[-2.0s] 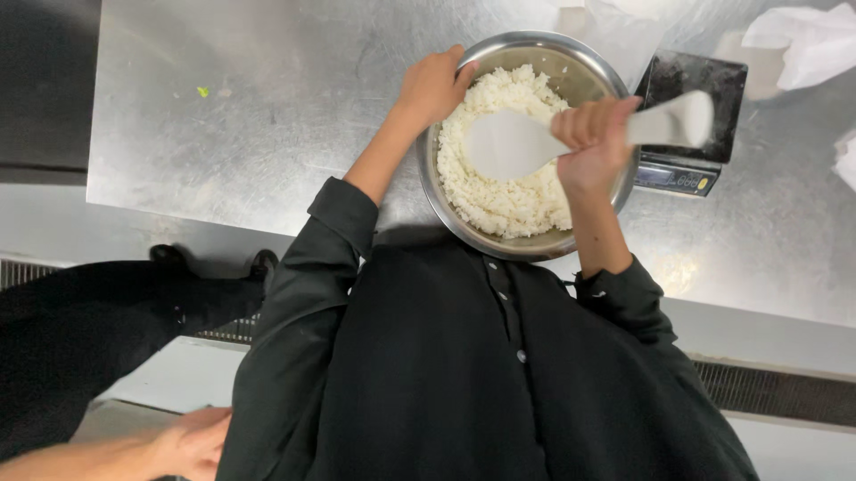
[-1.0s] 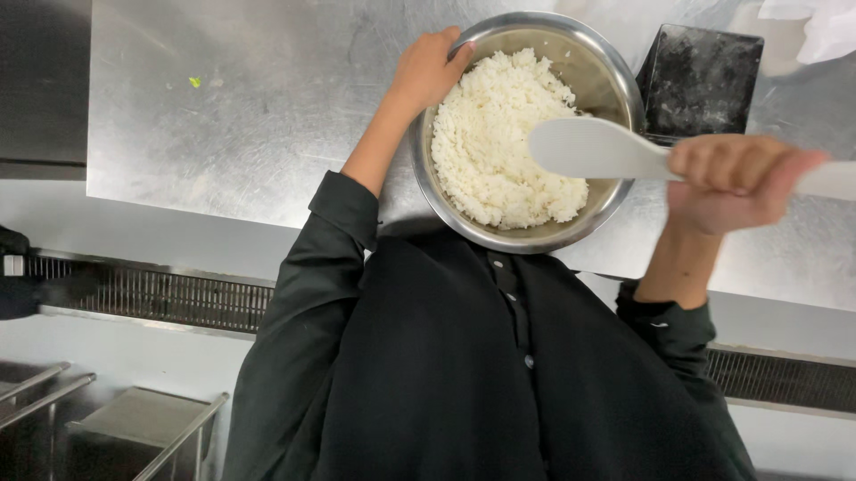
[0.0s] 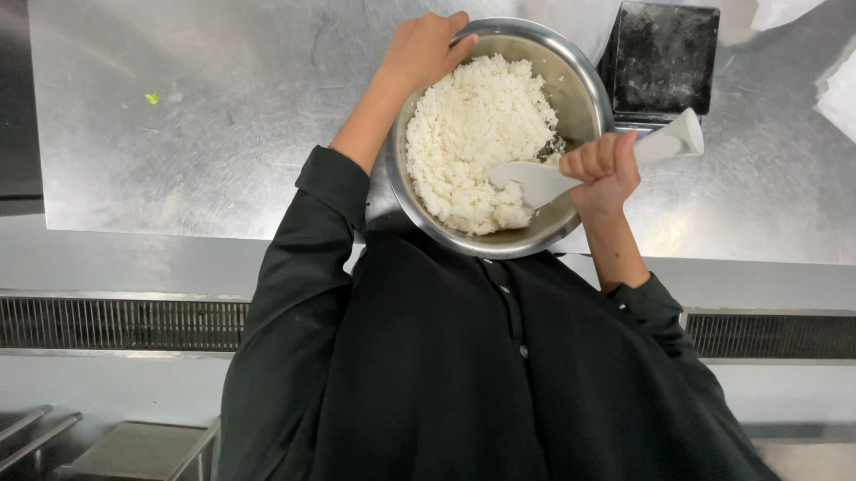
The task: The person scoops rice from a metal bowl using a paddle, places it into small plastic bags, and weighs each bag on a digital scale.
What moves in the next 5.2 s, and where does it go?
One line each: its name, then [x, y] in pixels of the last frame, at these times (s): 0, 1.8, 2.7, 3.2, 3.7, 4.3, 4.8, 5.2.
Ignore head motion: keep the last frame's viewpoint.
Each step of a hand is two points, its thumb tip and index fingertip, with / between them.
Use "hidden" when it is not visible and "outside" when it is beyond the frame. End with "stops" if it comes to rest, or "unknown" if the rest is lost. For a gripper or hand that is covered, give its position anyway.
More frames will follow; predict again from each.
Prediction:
white rice paddle: [582, 167] [619, 218] [583, 216] [606, 232] [580, 219] [598, 148] [556, 237] [607, 80]
right hand: [626, 138]/[608, 178] [661, 238]/[629, 245] [633, 218]/[609, 236] [656, 219]/[628, 246] [596, 222]/[588, 238] [641, 146]/[618, 176] [570, 278]/[565, 264] [652, 57]/[623, 97]

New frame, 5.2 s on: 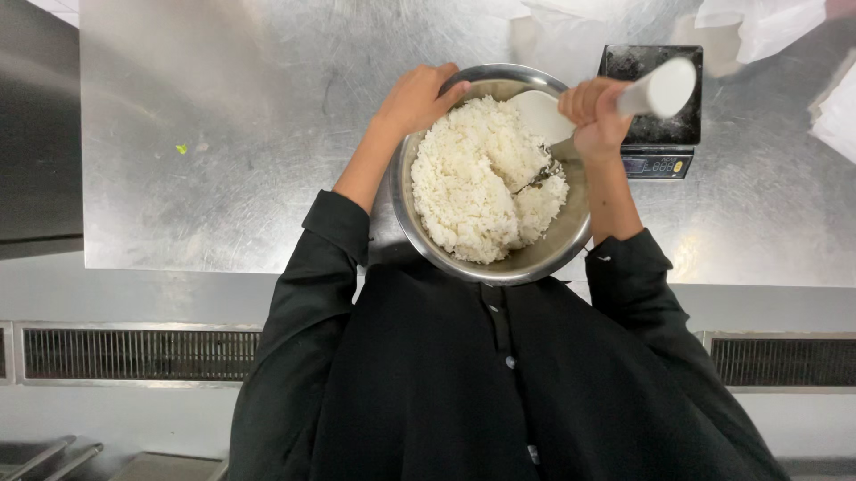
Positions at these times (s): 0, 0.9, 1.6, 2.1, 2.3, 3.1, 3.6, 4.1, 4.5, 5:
metal bowl of rice: [498, 174] [493, 174] [493, 177] [481, 190] stops
white rice paddle: [586, 110] [476, 227] [504, 219] [567, 200] [599, 156] [668, 158] stops
black digital scale: [651, 118] [651, 118] [651, 118] [651, 118] [651, 118] [651, 118] [650, 125] [678, 126] [721, 154] outside
small translucent plastic bag: [559, 37] [559, 37] [559, 37] [559, 37] [601, 51] outside outside [823, 250] [855, 257] outside
left hand: [466, 86]/[452, 88] [455, 76]/[451, 88] [453, 80]/[448, 78] [557, 66]/[530, 25] [551, 33]/[537, 24] [656, 190]/[655, 172] [651, 200]/[650, 188] [630, 237]/[628, 231] [642, 234]/[641, 219] [795, 135]/[817, 107]
right hand: [615, 87]/[597, 123] [465, 302]/[485, 277] [501, 245]/[509, 246] [529, 206]/[526, 203] [567, 143]/[563, 144] [707, 74]/[687, 107] [740, 89]/[702, 113] [730, 101]/[701, 117] [762, 135]/[738, 144] outside

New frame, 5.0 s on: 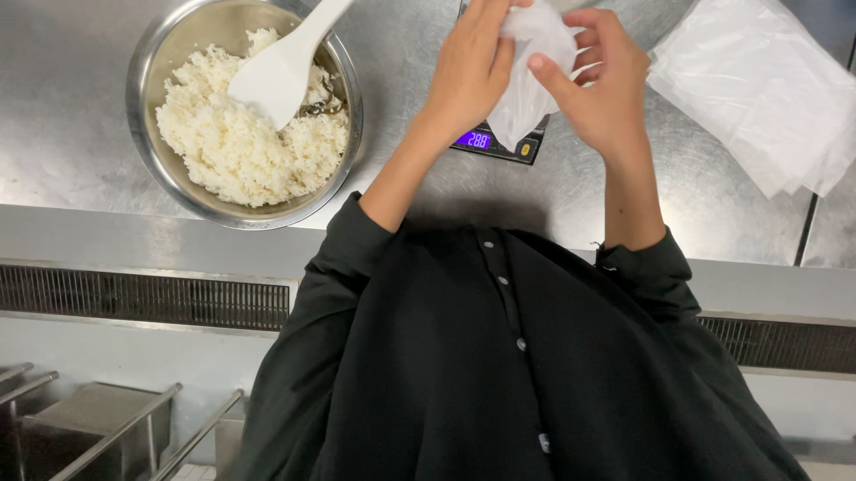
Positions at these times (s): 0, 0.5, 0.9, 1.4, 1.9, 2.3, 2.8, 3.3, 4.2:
small translucent plastic bag: [531, 67] [534, 39] [533, 52] [522, 62] [520, 60] [518, 55] [514, 52] [515, 57] [501, 73]
left hand: [498, 38]/[507, 4] [500, 53]/[495, 23] [499, 68]/[498, 51] [487, 58]/[474, 29] [503, 49]/[497, 30] [493, 42]/[489, 26] [490, 46]/[481, 18] [504, 58]/[464, 17] [184, 163]/[211, 153]
right hand: [557, 52]/[571, 35] [562, 55]/outside [575, 58]/[595, 32] [563, 76]/[575, 39] [518, 59]/[515, 40] [520, 76]/[514, 50] [511, 78]/[505, 44] [519, 69]/[508, 52] [545, 49]/[534, 42]

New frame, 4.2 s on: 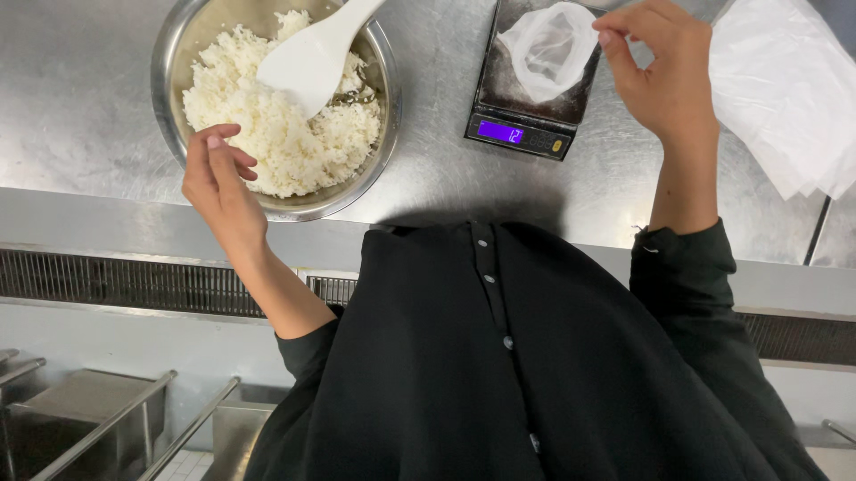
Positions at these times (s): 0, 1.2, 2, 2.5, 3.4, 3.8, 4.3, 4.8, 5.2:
left hand: [216, 138]/[243, 130] [458, 159]/[457, 137] [467, 167]/[461, 126] [459, 166]/[461, 132] [465, 167]/[464, 133] [465, 173]/[466, 138] [470, 169]/[466, 136] stops
right hand: [616, 36]/[606, 28] [549, 193]/[572, 147] [524, 208]/[544, 161] [522, 214]/[575, 166] [528, 208]/[594, 143] [536, 194]/[597, 136] [544, 187]/[596, 145] [538, 191]/[537, 166] [535, 192]/[537, 154]

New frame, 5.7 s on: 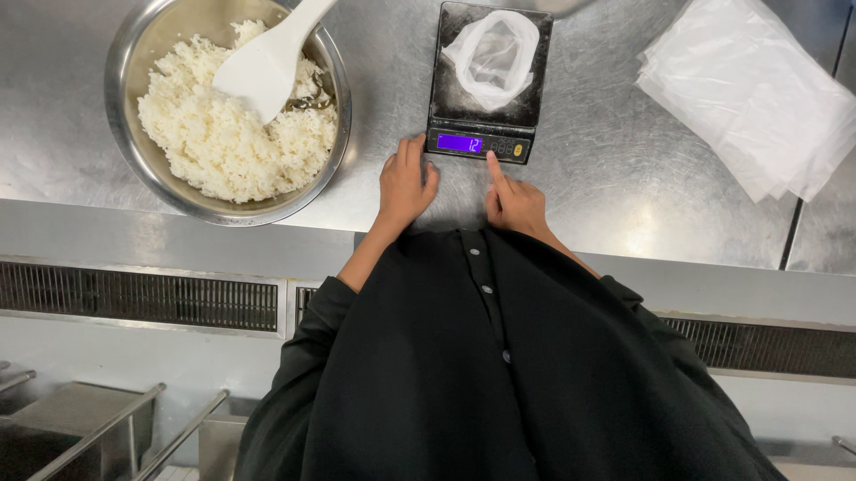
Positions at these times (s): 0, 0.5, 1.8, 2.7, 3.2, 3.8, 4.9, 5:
left hand: [430, 166]/[423, 136] [430, 166]/[423, 135] [462, 194]/[471, 154] stops
right hand: [495, 187]/[490, 154] [499, 191]/[487, 158] [491, 194]/[478, 158] [492, 194]/[477, 158] [491, 195]/[477, 158] [492, 194]/[477, 158] [505, 191]/[491, 157] [545, 194]/[525, 159]

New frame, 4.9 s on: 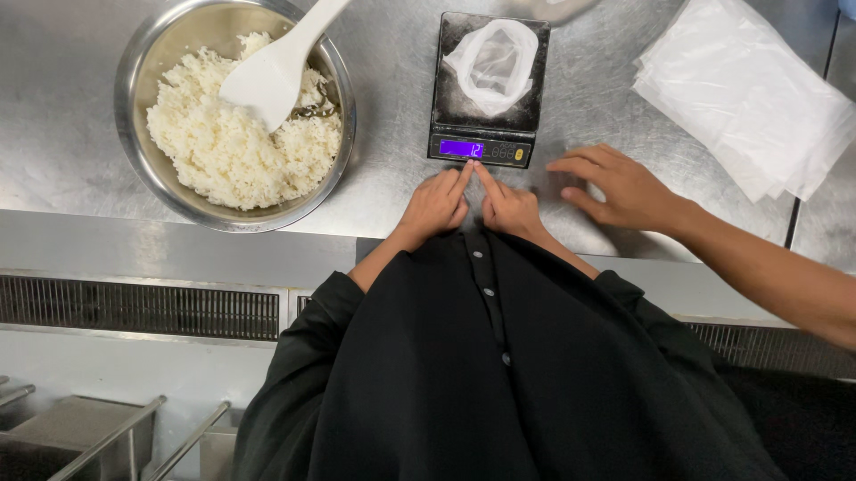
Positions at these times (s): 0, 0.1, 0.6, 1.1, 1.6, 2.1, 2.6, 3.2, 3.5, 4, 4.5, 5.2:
metal bowl of rice: [235, 111] [235, 111] [235, 111] [235, 111] [235, 111] [235, 111] [235, 111] [189, 78] [187, 79] [187, 78] [209, 86] [197, 86]
white rice paddle: [288, 51] [288, 51] [288, 51] [288, 51] [288, 51] [288, 51] [378, 57] [267, 40] [248, 58] [245, 73] [262, 125] [305, 129]
left hand: [461, 198]/[470, 160] [461, 198]/[470, 160] [464, 199]/[476, 164] [466, 198]/[477, 163] [465, 199]/[477, 166] [386, 175]/[392, 150] [174, 138]/[142, 111] [154, 50]/[154, 21] [154, 43]/[157, 21] [159, 48]/[134, 23] [175, 48]/[161, 45] [166, 66]/[154, 60]
right hand: [505, 193]/[491, 160] [545, 195]/[524, 161] [541, 186]/[511, 154] [504, 185]/[508, 156] [503, 186]/[510, 155] [458, 188]/[442, 183] [380, 55]/[387, 8] [287, 46]/[306, 10] [260, 70]/[281, 44] [265, 86]/[279, 67] [276, 136]/[286, 119] [320, 140]/[328, 114]

